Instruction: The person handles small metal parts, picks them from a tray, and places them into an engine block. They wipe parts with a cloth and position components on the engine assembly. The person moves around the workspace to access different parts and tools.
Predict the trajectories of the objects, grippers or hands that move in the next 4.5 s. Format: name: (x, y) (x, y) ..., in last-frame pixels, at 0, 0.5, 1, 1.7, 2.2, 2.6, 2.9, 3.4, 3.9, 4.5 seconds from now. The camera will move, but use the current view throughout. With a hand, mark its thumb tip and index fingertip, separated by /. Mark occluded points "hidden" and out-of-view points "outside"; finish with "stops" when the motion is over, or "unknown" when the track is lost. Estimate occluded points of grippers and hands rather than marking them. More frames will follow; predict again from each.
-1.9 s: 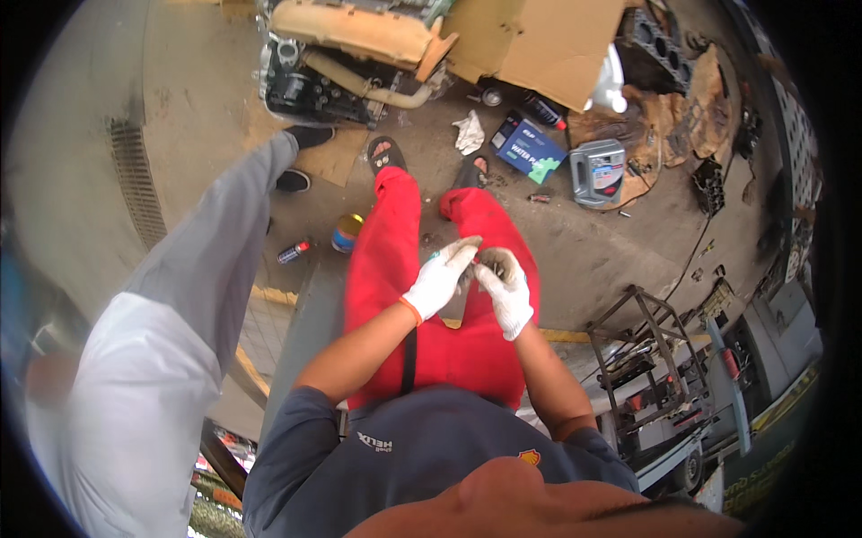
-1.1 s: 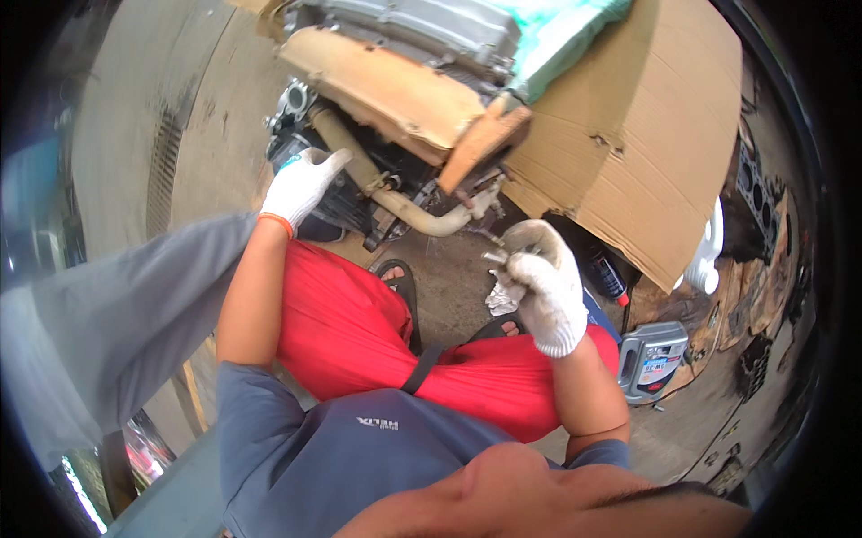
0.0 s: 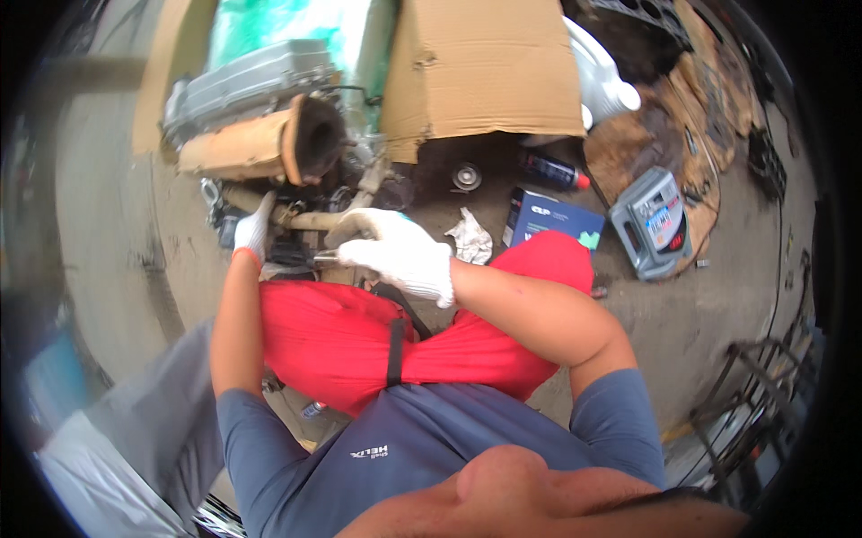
bent metal coolant pipe: (304, 219) (302, 225) (291, 224) (293, 201) (296, 191) (293, 190) (294, 191) (287, 191) stops
handful of metal bolts: (327, 257) (333, 270) (329, 272) (380, 210) (387, 193) (365, 147) (361, 142) (354, 141) (359, 138) (374, 136)
left hand: (272, 189)/(272, 220) (281, 191)/(285, 216) (261, 198)/(268, 219) (253, 178)/(263, 197) (256, 173)/(270, 179) (253, 176)/(268, 184) (252, 174)/(262, 189) (251, 174)/(264, 187) (255, 178)/(268, 185) (265, 175)/(283, 194)
right hand: (340, 254)/(331, 243) (344, 266)/(337, 249) (342, 270)/(332, 259) (380, 204)/(369, 205) (387, 174)/(376, 160) (377, 153)/(374, 143) (372, 146)/(369, 137) (369, 141)/(369, 132) (370, 133)/(373, 128) (374, 128)/(376, 137)

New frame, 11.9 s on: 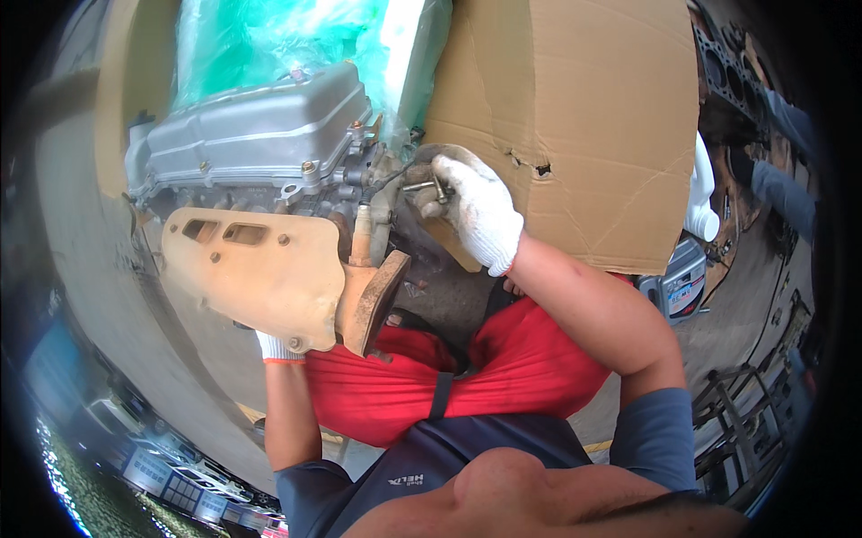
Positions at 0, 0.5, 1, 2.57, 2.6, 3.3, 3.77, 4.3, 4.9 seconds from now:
bent metal coolant pipe: hidden hidden (394, 215) (395, 201) (394, 199) (389, 199) (392, 196) (388, 196) (386, 193)
handful of metal bolts: (428, 187) (438, 203) (430, 232) (409, 182) (407, 182) (400, 179) (403, 178) (398, 176) (408, 191)
right hand: (438, 167)/(425, 152) (448, 172)/(420, 162) (421, 210)/(392, 202) (408, 172)/(401, 176) (407, 173)/(402, 177) (403, 176)/(397, 176) (404, 171)/(403, 183) (402, 173)/(401, 195) (396, 171)/(392, 187)

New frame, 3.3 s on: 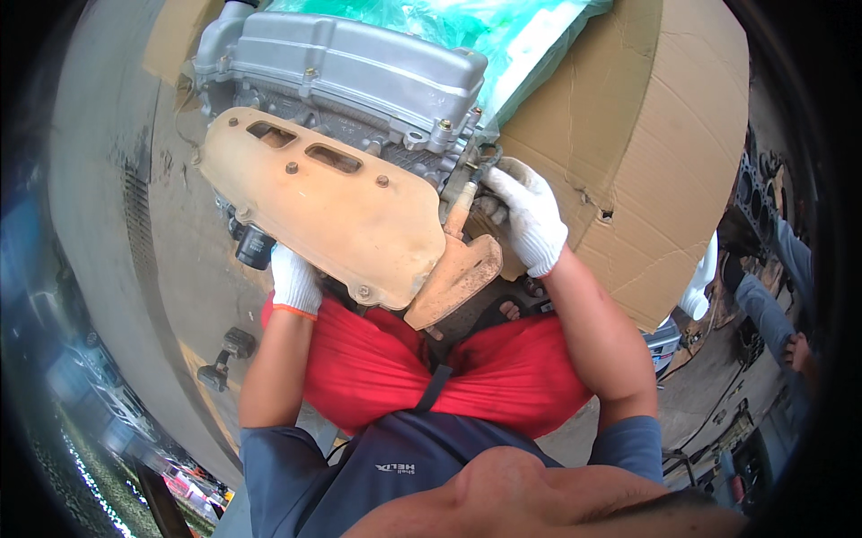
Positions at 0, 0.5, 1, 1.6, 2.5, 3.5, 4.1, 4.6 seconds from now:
bent metal coolant pipe: (455, 188) (458, 187) (454, 185) (449, 181) (410, 208) (408, 198) (403, 159) (405, 163)
handful of metal bolts: (482, 175) (484, 175) (480, 171) (482, 188) (483, 211) (465, 179) (474, 162) (471, 163)
left hand: (289, 218)/(304, 213) (285, 219)/(303, 214) (290, 220)/(303, 213) (279, 219)/(301, 204) (274, 217)/(289, 200) (379, 228)/(372, 163) (271, 209)/(298, 214) (286, 212)/(300, 230)
right hand: (489, 173)/(478, 171) (489, 170)/(479, 179) (487, 170)/(474, 189) (480, 166)/(465, 179) (489, 217)/(480, 201) (488, 181)/(472, 160) (491, 167)/(486, 159) (484, 173)/(483, 161)

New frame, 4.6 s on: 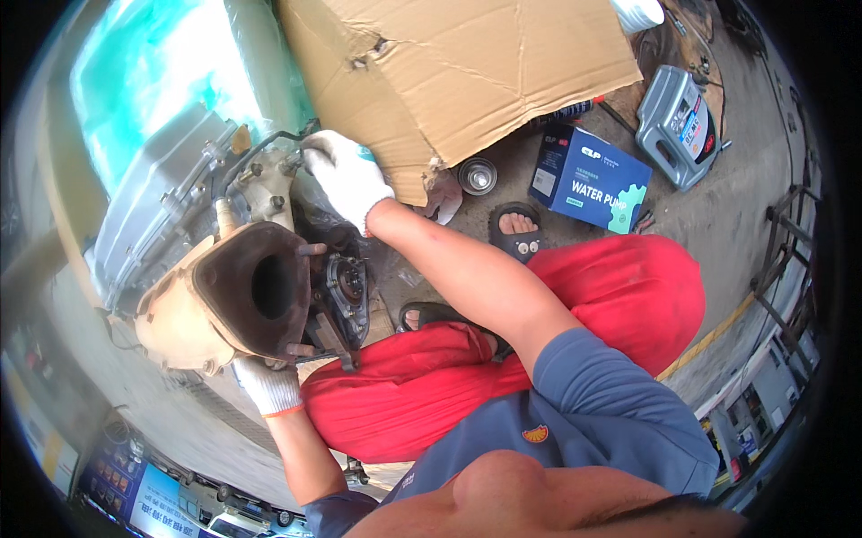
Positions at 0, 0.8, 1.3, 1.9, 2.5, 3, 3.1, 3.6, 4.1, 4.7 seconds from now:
bent metal coolant pipe: (276, 210) (281, 209) (282, 203) (288, 198) (289, 197) (291, 198) (291, 198) (294, 190) (293, 189) (295, 177)
handful of metal bolts: (298, 157) (299, 157) (302, 153) (307, 159) (310, 154) (312, 155) (313, 155) (317, 153) (320, 159) (309, 144)
right hand: (311, 153)/(310, 143) (305, 155)/(311, 159) (305, 156)/(309, 151) (307, 154)/(312, 153) (307, 157)/(311, 158) (306, 153)/(314, 161) (303, 149)/(313, 161) (308, 146)/(316, 159) (325, 146)/(315, 142) (295, 121)/(296, 117)

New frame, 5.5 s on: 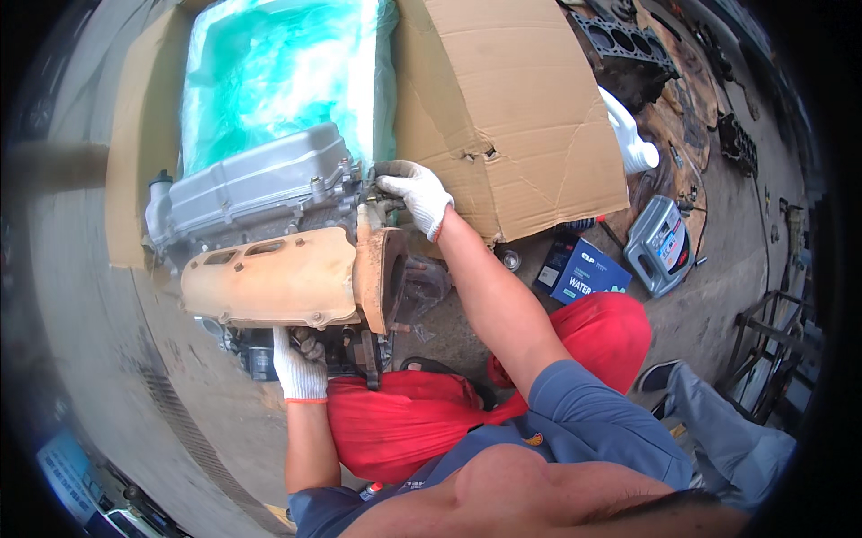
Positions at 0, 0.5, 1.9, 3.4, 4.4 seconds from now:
bent metal coolant pipe: (376, 217) (299, 330) (291, 323) stops
left hand: (274, 318)/(291, 324) (279, 316)/(294, 322) (281, 316)/(294, 321) (203, 339)/(191, 333) (220, 310)/(213, 301)
right hand: (379, 179)/(375, 170) (385, 176)/(386, 172) (381, 163)/(388, 173) (451, 168)/(434, 179) (507, 305)/(503, 294)

